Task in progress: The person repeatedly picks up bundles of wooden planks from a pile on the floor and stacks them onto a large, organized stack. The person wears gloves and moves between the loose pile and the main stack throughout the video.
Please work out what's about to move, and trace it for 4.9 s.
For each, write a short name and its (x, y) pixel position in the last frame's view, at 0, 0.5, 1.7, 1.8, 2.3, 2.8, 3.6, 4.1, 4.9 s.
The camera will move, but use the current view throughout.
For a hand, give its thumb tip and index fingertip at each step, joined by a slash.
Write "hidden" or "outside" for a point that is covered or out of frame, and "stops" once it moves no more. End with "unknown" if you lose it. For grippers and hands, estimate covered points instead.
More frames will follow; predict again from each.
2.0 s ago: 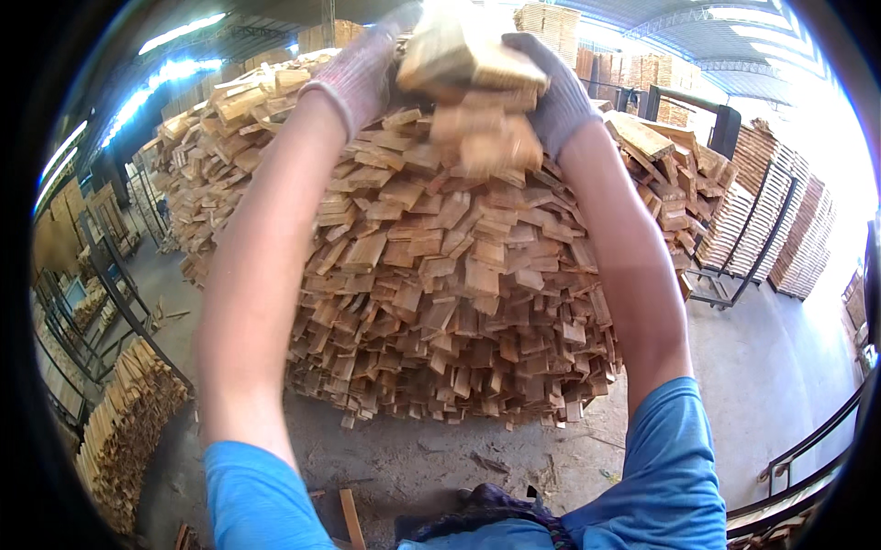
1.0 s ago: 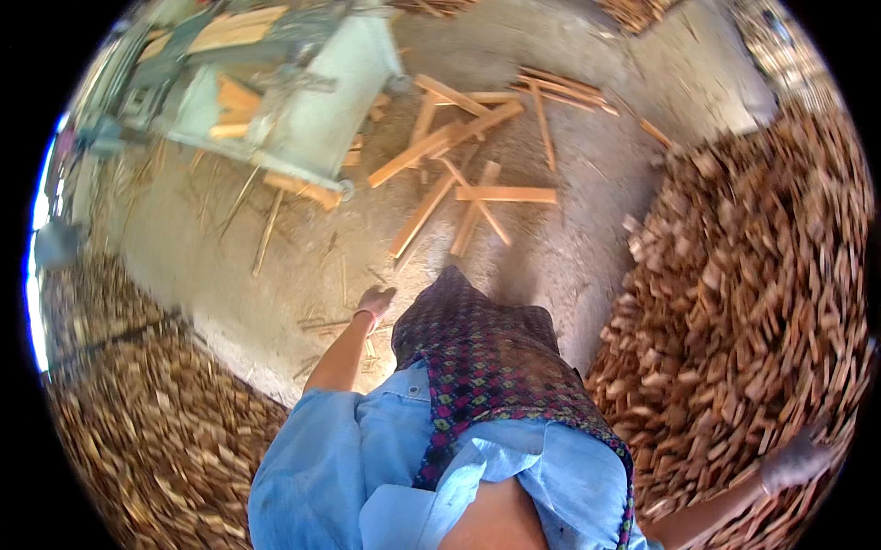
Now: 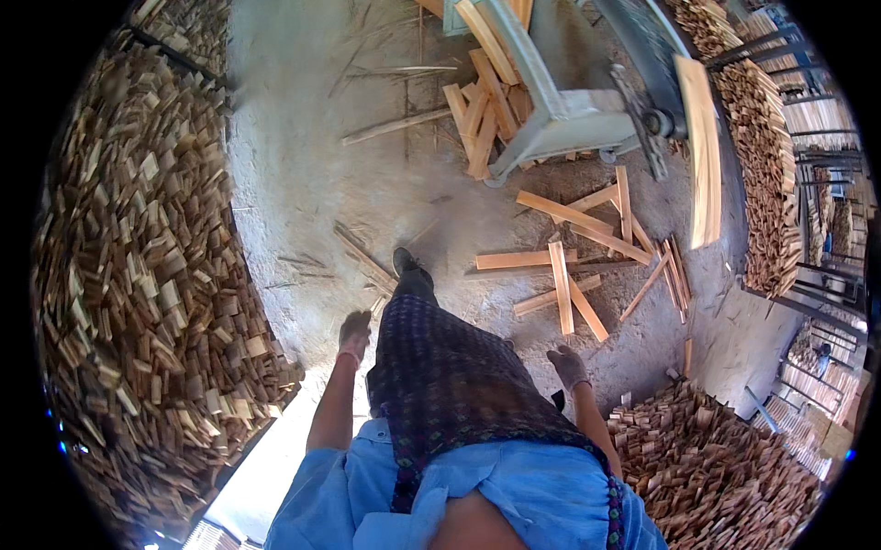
large bundle of wooden planks: (493, 34) (493, 34) (493, 34) (493, 34) (502, 44) (462, 59) (385, 109) stops
bundle of pale wooden planks: (471, 124) (471, 124) (471, 124) (471, 124) (471, 124) (474, 120) (479, 113) (478, 139) (386, 113)
left hand: (370, 312)/(367, 311) (324, 247)/(323, 250) (407, 119)/(403, 123) (430, 103)/(424, 107) (478, 43)/(481, 40) (451, 69)/(455, 66) (403, 104)/(387, 101) (471, 130)/(466, 135) (376, 115)/(382, 108)
right hand: (549, 353)/(559, 347) (483, 232)/(493, 218) (538, 50)/(550, 50) (541, 42)/(549, 40) (537, 30)/(542, 31) (471, 51)/(481, 52) (474, 121)/(493, 105) (490, 143)/(506, 152) (405, 93)/(416, 103)

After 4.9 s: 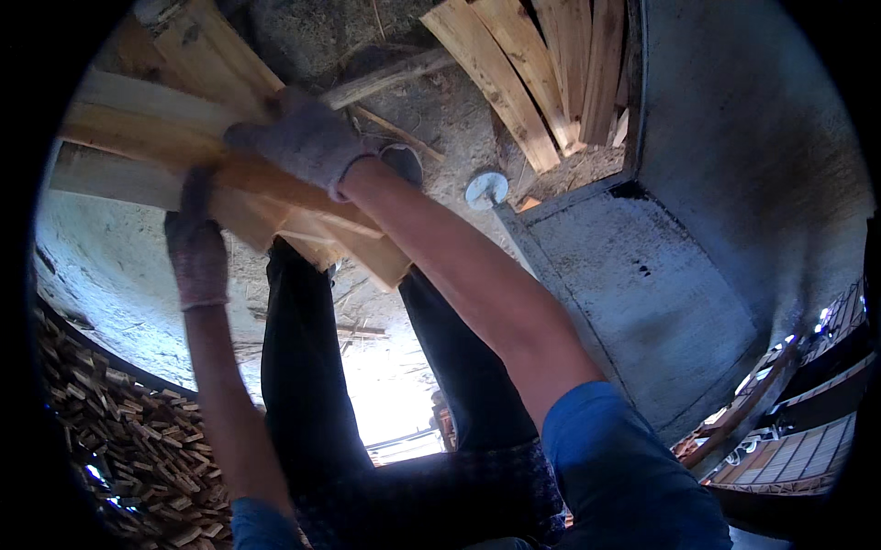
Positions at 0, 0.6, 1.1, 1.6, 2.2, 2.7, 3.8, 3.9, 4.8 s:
bundle of pale wooden planks: (220, 158) (211, 122) (211, 122) (211, 122) hidden hidden hidden hidden hidden
small bundle of wide brown planks: (581, 62) (578, 57) (489, 58) (333, 146) (238, 142) stops
narrow wooden plank: hidden hidden (520, 71) (468, 81) (458, 102) (491, 43) hidden hidden hidden
pair of flat wooden planks: (507, 76) (507, 76) (507, 76) (507, 76) (507, 76) (507, 76) (507, 76) (507, 76) (448, 93)
left hand: (205, 201)/(205, 163) (463, 191)/(445, 153) (473, 87)/(450, 81) (332, 185)/(333, 164) (265, 196)/(232, 194) (331, 275)/(294, 245) (346, 289)/(324, 231) (346, 290)/(321, 232) (440, 106)/(439, 105)
right hand: (241, 142)/(283, 111) (553, 96)/(600, 90) (439, 131)/(484, 126) (379, 209)/(412, 187) (461, 135)/(452, 133) (482, 126)/(507, 117) (596, 30)/(601, 17) (592, 27)/(597, 14) (495, 77)/(504, 67)

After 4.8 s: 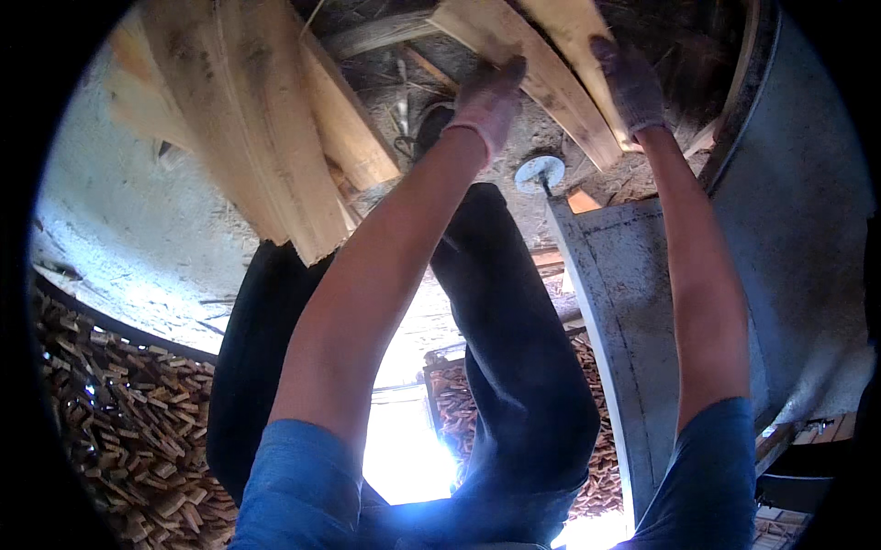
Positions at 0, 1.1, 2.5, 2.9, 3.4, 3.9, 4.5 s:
large bundle of wooden planks: (248, 117) (297, 111) (188, 538) outside hidden hidden hidden
pair of flat wooden planks: (551, 62) (343, 57) hidden hidden hidden hidden hidden
left hand: (524, 71)/(519, 69) (176, 121)/(206, 107) outside/(155, 491) outside/(192, 513) unknown
right hand: (596, 55)/(603, 46) outside unknown

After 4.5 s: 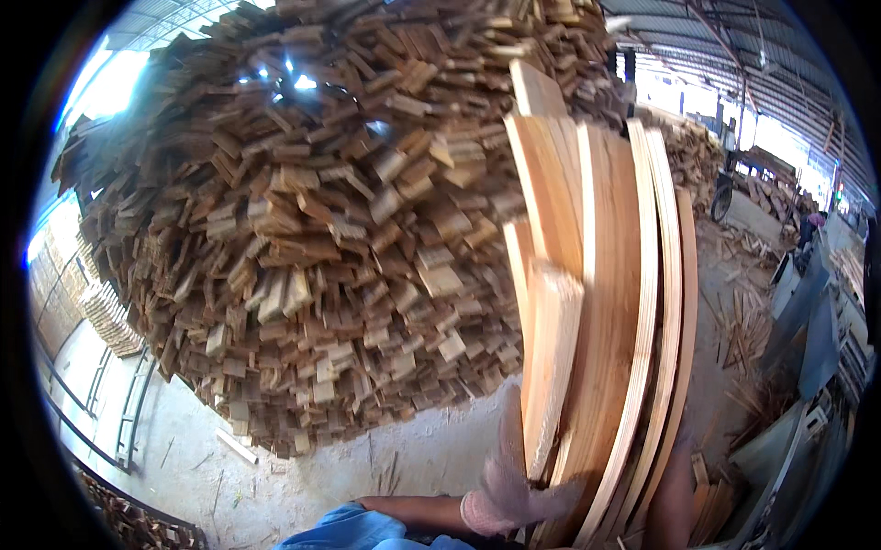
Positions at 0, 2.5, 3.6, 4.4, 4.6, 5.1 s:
left hand: (579, 476)/(514, 391) outside (431, 50)/(439, 43) (409, 470)/(420, 469) (442, 481)/(441, 485) (386, 539)/(381, 529)

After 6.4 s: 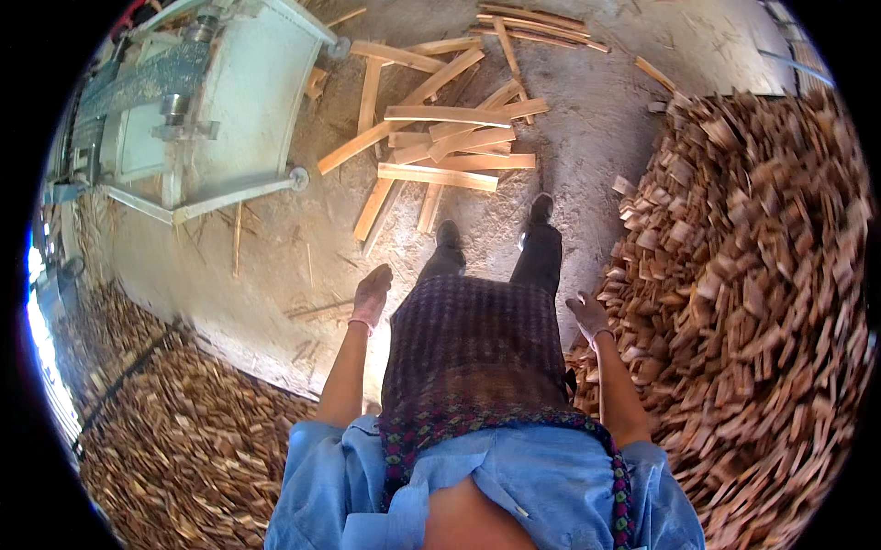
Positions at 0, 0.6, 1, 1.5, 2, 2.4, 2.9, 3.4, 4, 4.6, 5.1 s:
bundle of long light wooden planks: (452, 140) (452, 140) (456, 169) (446, 174) (449, 179) (471, 217) (458, 230) (515, 310) outside hidden hidden
left hand: (386, 271)/(389, 270) (482, 245)/(481, 248) (442, 176)/(443, 180) (449, 181)/(448, 180) (450, 194)/(446, 192) (463, 216)/(457, 213) (464, 235)/(462, 218) (427, 344)/(461, 286) outside unknown
right hand: (567, 300)/(580, 293) (516, 148)/(520, 122) (456, 126)/(469, 120) (449, 164)/(462, 166) (468, 192)/(464, 204) (490, 223)/(471, 223) (472, 239)/(462, 233) (468, 334)/(478, 300) outside outside unknown

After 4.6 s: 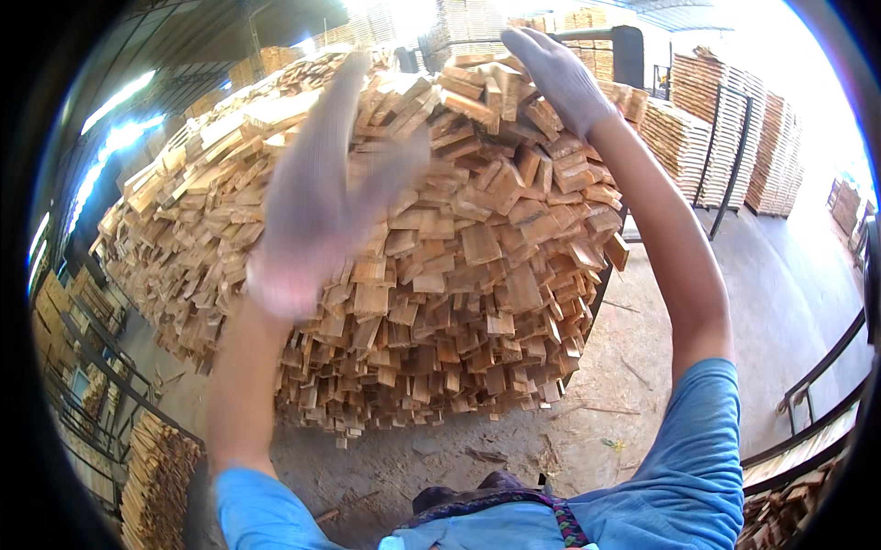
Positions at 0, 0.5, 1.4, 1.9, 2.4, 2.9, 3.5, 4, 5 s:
left hand: (420, 156)/(364, 72) outside outside outside outside outside outside outside outside

